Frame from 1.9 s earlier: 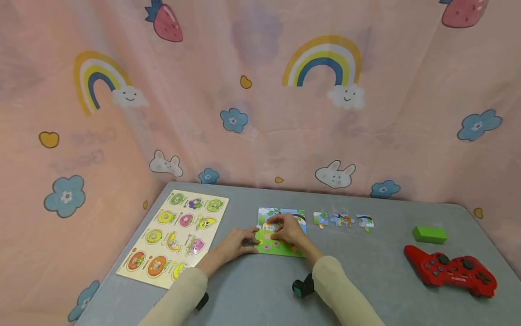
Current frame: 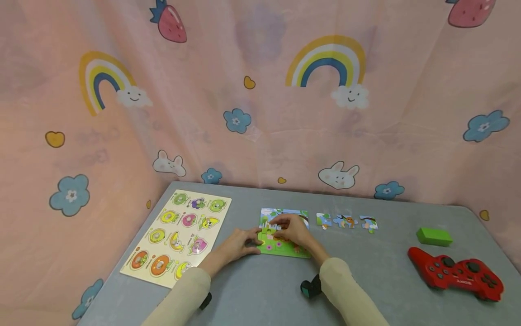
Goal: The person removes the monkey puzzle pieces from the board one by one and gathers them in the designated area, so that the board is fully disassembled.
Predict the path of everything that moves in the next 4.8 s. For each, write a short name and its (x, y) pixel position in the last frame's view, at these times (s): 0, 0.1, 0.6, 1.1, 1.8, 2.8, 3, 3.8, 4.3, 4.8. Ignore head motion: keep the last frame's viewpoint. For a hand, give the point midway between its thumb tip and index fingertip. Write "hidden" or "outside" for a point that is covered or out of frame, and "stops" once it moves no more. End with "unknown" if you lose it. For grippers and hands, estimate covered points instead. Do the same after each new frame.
puzzle piece with white house: (273, 226) (274, 226) (279, 228) (294, 229) (321, 238) (329, 241) stops
right hand: (279, 227) (280, 226) (286, 226) (300, 228) (328, 236) (337, 237) (337, 236) (339, 238) (343, 235) (333, 228)

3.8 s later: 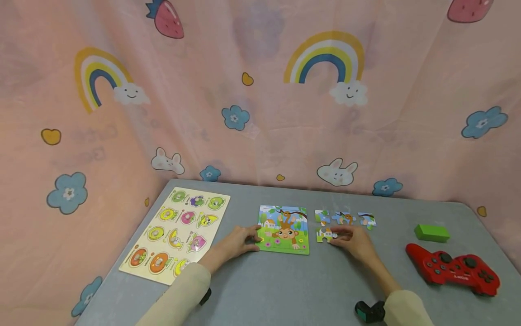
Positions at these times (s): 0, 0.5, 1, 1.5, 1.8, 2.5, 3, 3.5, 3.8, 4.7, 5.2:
puzzle piece with monkey body: (284, 226) (284, 226) (284, 226) (284, 226) (284, 226) (283, 226) (283, 225) (286, 230) (293, 232) (314, 236) (330, 239)
right hand: (337, 235) (342, 232) (331, 225) (308, 222) (298, 224) (294, 228) (293, 227) (299, 223) (306, 227) (324, 234) (339, 236)

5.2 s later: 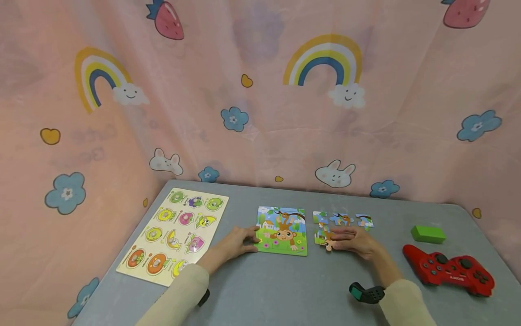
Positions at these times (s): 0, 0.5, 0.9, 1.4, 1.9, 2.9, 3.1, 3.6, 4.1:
puzzle piece with monkey body: (328, 240) (338, 240) (346, 240) stops

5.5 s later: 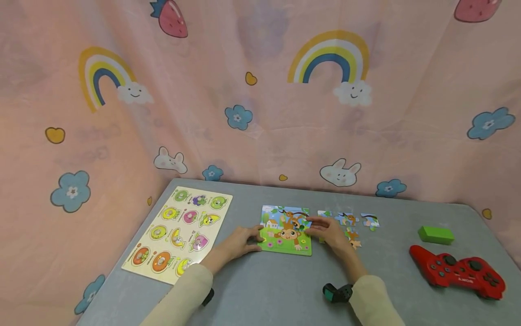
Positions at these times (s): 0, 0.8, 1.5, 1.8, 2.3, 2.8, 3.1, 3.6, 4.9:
puzzle piece with monkey ear and tree: (302, 225) (318, 228) (350, 234) (368, 237) (375, 241) stops
right hand: (313, 224) (329, 227) (360, 233) (377, 236) (388, 241) (388, 239) (387, 240) (388, 240) (334, 236)

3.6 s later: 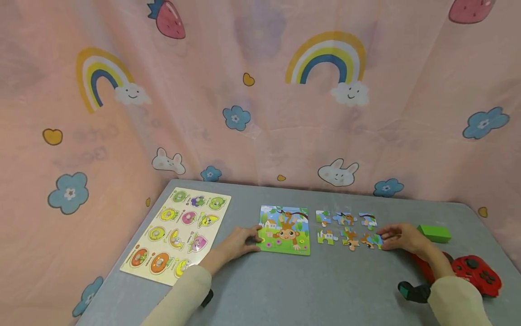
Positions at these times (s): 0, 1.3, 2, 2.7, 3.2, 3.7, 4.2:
right hand: (385, 239) (332, 235) (292, 236) (276, 238) stops

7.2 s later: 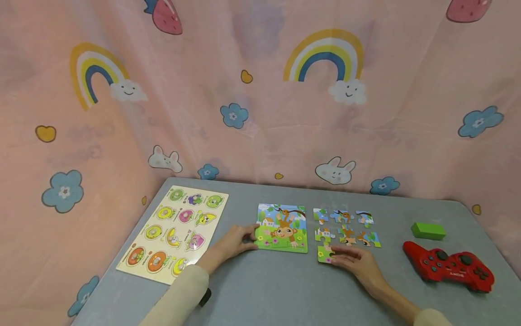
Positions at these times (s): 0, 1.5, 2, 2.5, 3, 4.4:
right hand: (337, 252) (305, 237) (290, 235) (289, 234) (288, 237) (299, 233)

